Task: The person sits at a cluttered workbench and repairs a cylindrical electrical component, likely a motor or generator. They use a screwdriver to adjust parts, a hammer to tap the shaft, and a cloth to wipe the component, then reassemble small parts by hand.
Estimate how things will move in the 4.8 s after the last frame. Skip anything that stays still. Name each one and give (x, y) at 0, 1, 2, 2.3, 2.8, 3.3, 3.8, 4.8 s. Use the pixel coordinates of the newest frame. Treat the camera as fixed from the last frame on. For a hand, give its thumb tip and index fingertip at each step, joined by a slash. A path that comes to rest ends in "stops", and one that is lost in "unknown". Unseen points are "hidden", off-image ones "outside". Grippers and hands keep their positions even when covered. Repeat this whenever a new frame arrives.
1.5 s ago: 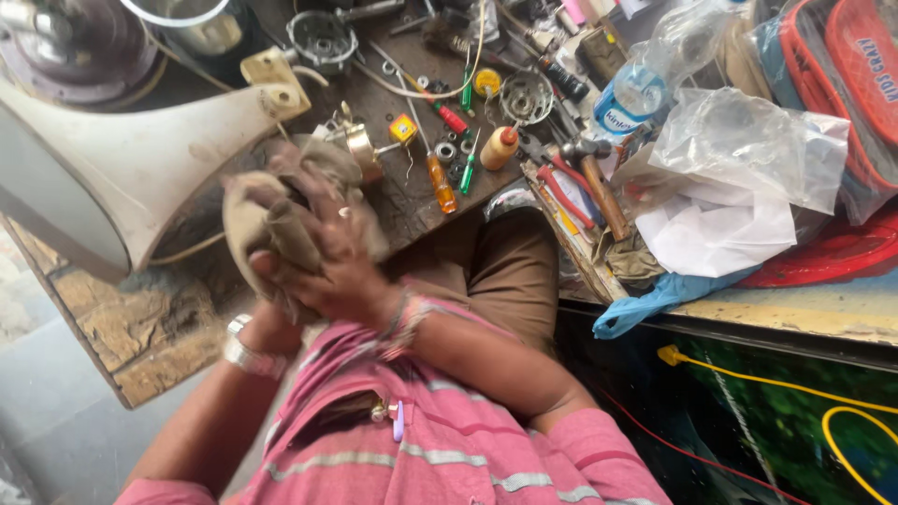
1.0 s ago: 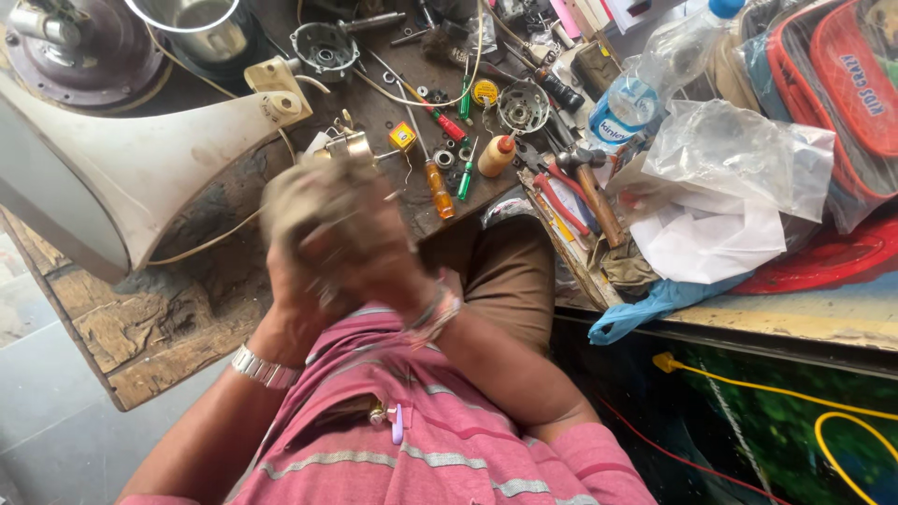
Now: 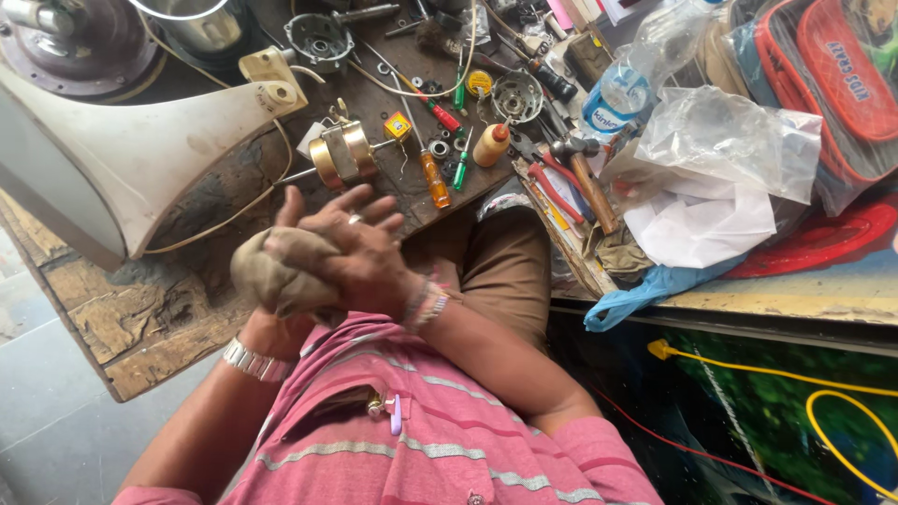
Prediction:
khaki cloth rag: (281, 274) (312, 191) (254, 245) (265, 244) (264, 244) (270, 249) (266, 249) (269, 239)
left hand: (288, 184)/(365, 188) (315, 213)/(303, 176) (277, 261)/(250, 259) (298, 294)/(272, 256) (294, 297)/(277, 256) (296, 300)/(282, 255) (296, 302)/(284, 255) (300, 295)/(287, 255)
right hand: (311, 256)/(288, 232) (335, 268)/(309, 209) (542, 248)/(538, 233) (548, 262)/(560, 228) (554, 251)/(565, 243) (558, 254)/(568, 248) stops

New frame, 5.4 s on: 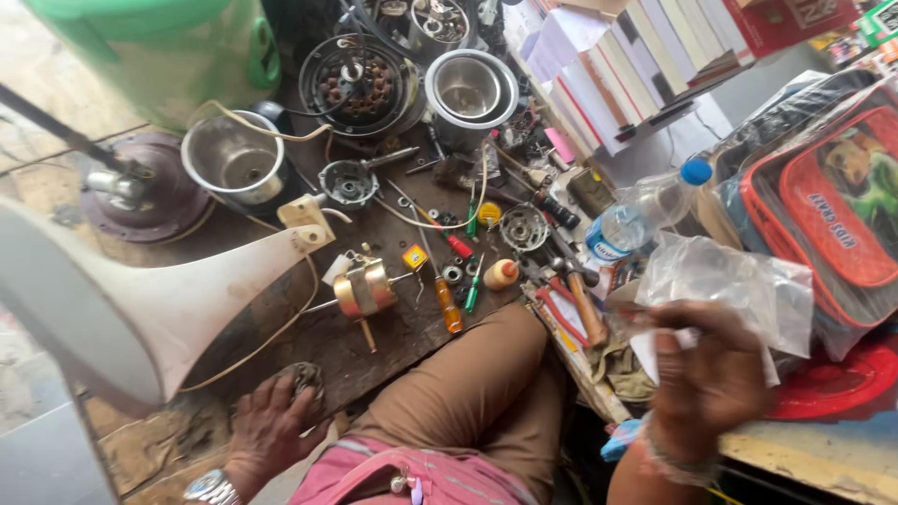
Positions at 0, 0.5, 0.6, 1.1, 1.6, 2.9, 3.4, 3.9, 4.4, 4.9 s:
khaki cloth rag: (299, 382) (292, 383) (294, 397) hidden hidden (242, 446) stops
left hand: (327, 427)/(314, 389) (320, 424)/(307, 385) (319, 424)/(306, 385) (342, 423)/(331, 390) (342, 424)/(327, 394) (351, 340)/(330, 313) (374, 310)/(345, 270) (381, 313)/(343, 260) (370, 283)/(344, 251) (353, 236)/(356, 243)
right hand: (670, 331)/(700, 317) (482, 398)/(497, 377) (459, 401)/(470, 381) (387, 402)/(391, 386) (410, 279)/(418, 257) (420, 303)/(416, 295) (421, 291)/(421, 283) stops

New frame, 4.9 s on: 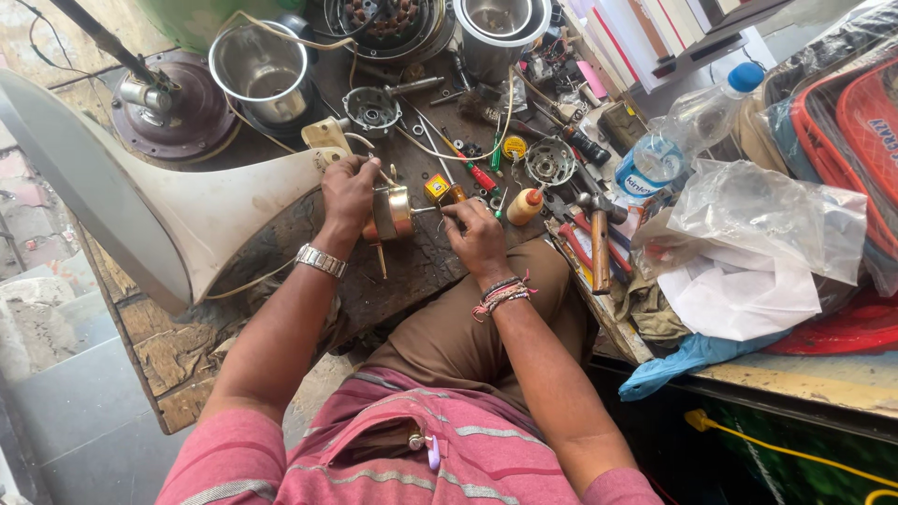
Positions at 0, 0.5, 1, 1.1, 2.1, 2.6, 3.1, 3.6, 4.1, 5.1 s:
brass cylindrical motor with shaft: (389, 215) (392, 215) (406, 220) (409, 223) (402, 210) (400, 212) (401, 211) (393, 224) stops
left hand: (376, 160)/(379, 168) (396, 172)/(391, 167) (420, 232)/(396, 184) (424, 241)/(399, 190) (413, 233)/(399, 178) (414, 228)/(420, 196) (415, 232)/(396, 183) (390, 187)/(398, 170) (384, 188)/(378, 169) (400, 158)/(406, 142)
right hand: (446, 219)/(446, 209) (445, 218)/(446, 209) (447, 213)/(447, 204) (448, 211)/(448, 202) (407, 200)/(414, 183) (432, 178)/(431, 180) (418, 166)/(422, 165) (404, 203)/(410, 193) (413, 205)/(416, 194) (427, 169)/(436, 146)

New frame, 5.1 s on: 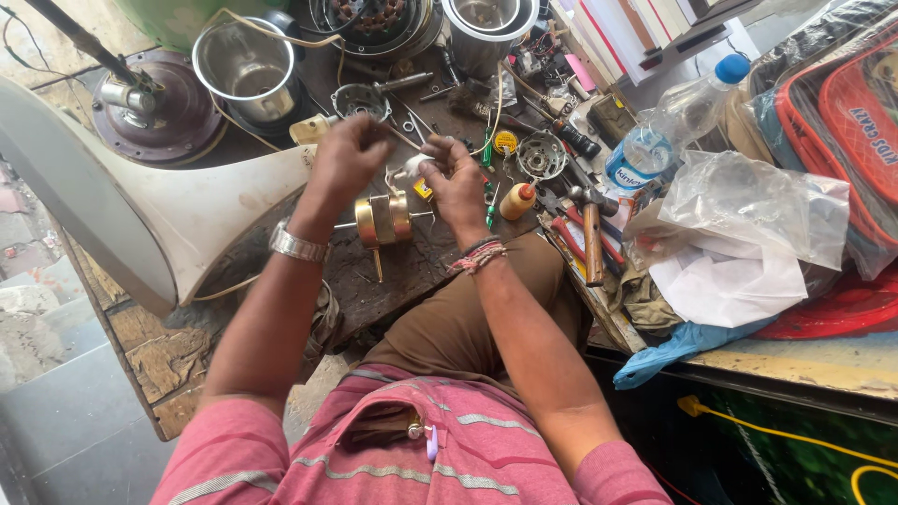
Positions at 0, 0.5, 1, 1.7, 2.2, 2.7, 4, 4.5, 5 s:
white cylindrical capacitor: (417, 166) (371, 160) hidden hidden (332, 154) (382, 144) (413, 141) stops
left hand: (392, 151)/(397, 135) (380, 186)/(391, 177) (383, 179)/(378, 173) (357, 217)/(361, 197) (351, 161)/(356, 146) (389, 147)/(395, 144) (400, 230)/(399, 194) (395, 251)/(395, 190) (398, 243)/(389, 188)
right hand: (419, 162)/(427, 140) (408, 185)/(403, 171) (399, 176)/(399, 160) (412, 172)/(412, 165) (408, 173)/(408, 165) (395, 170)/(396, 163) (403, 209)/(408, 203) (407, 213)/(411, 203) (422, 235)/(423, 220)

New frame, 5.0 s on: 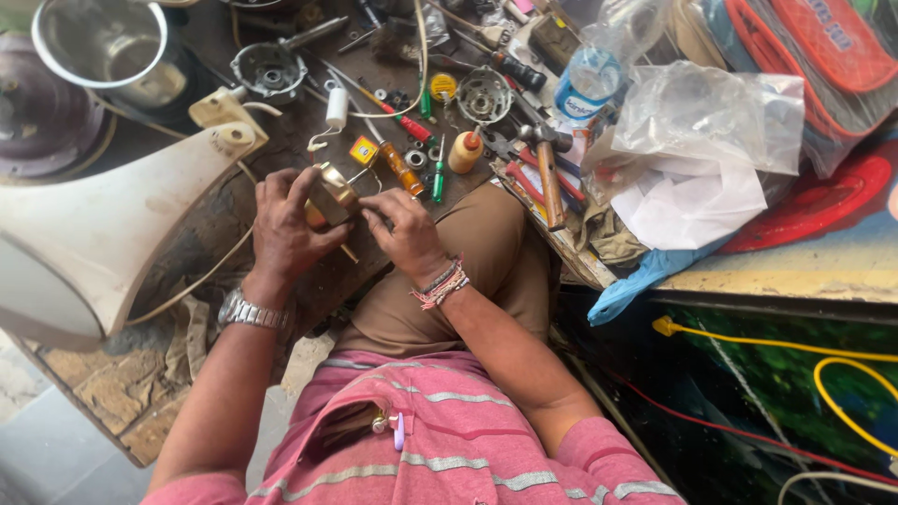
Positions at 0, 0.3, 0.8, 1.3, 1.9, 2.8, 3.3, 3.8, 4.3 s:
small pink-red utility knife: hidden hidden hidden hidden hidden hidden outside (431, 33) (430, 104)
right hand: (366, 214)/(362, 198) (370, 205)/(368, 189) (362, 224)/(358, 212) (362, 222)/(359, 211) (362, 222)/(359, 207) (450, 2)/outside outside outside (436, 104)/(433, 83)

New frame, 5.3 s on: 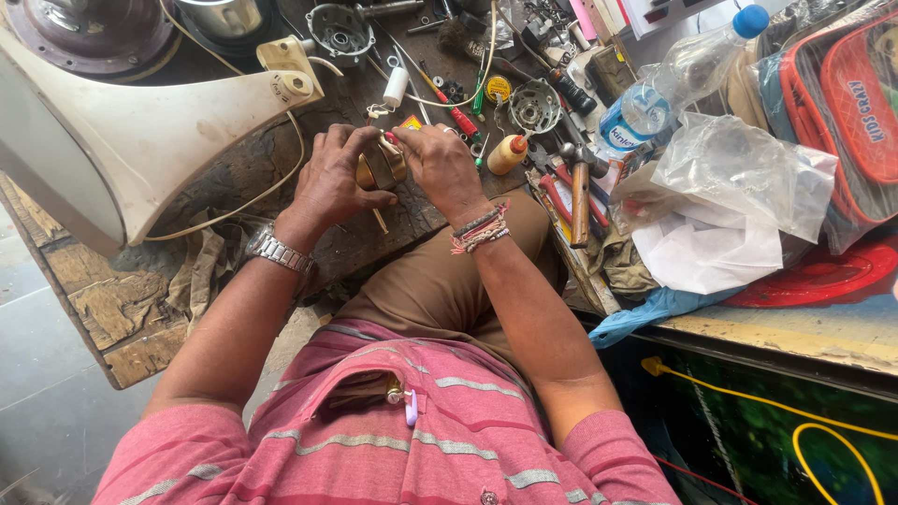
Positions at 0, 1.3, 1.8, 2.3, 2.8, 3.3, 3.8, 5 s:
small pink-red utility knife: (391, 137) (388, 144) (398, 150) (406, 160) (424, 188) (414, 199) stops
left hand: (390, 207)/(378, 132) (386, 202)/(382, 136) (386, 203)/(380, 136) (384, 201)/(379, 136) (386, 199)/(372, 130) (382, 155)/(381, 139) (381, 128)/(374, 122) (382, 149)/(380, 138)
right hand: (397, 146)/(396, 130) (407, 154)/(390, 135) (414, 171)/(401, 145) (415, 184)/(408, 155) (430, 190)/(433, 184) (429, 193)/(429, 182) (395, 125)/(390, 132) (401, 139)/(397, 150)

